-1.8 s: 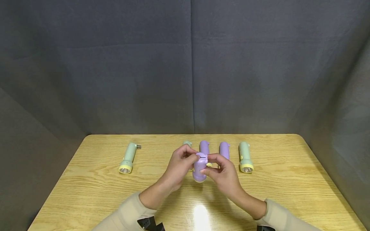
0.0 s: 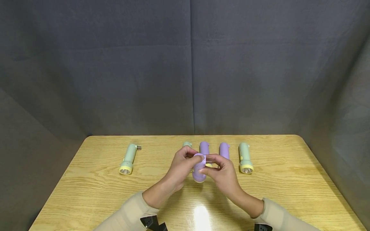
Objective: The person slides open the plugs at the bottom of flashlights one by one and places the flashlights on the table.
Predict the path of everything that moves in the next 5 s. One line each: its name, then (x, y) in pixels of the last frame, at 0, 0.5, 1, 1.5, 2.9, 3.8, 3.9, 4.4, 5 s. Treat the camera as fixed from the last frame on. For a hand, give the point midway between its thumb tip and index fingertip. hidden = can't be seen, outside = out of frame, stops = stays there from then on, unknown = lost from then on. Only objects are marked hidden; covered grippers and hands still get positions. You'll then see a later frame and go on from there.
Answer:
purple flashlight with yellow rim: (199, 168) (199, 166) (201, 165) (201, 164) (201, 163) (195, 157) stops
left hand: (201, 154) (201, 151) (201, 150) (201, 152) (199, 148) (191, 142) stops
right hand: (200, 162) (201, 160) (203, 160) (204, 157) (206, 154) (199, 163) stops

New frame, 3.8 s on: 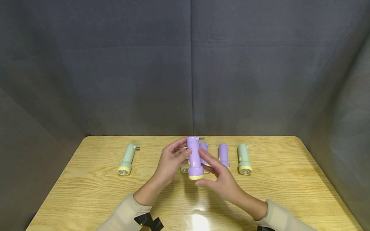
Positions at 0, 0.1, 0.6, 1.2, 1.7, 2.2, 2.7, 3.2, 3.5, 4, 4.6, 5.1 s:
purple flashlight with yellow rim: (194, 158) (194, 158) (194, 158) (195, 157) (192, 157) (184, 157) (175, 155) (167, 156) (164, 157) (160, 158) (157, 160) (155, 161)
left hand: (190, 142) (190, 142) (190, 143) (190, 145) (188, 145) (182, 145) (172, 144) (165, 144) (162, 145) (159, 148) (156, 151) (154, 151)
right hand: (198, 164) (197, 164) (197, 164) (198, 162) (195, 161) (188, 160) (179, 157) (171, 156) (167, 156) (165, 157) (160, 159) (158, 159)

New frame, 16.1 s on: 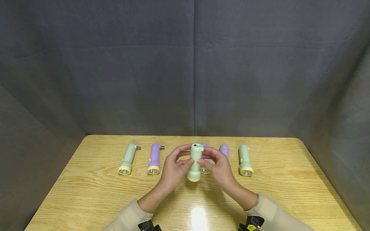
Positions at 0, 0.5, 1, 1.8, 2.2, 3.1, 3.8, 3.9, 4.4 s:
right hand: (199, 153) (199, 154) (199, 155) (198, 157) (199, 159) (197, 159) stops

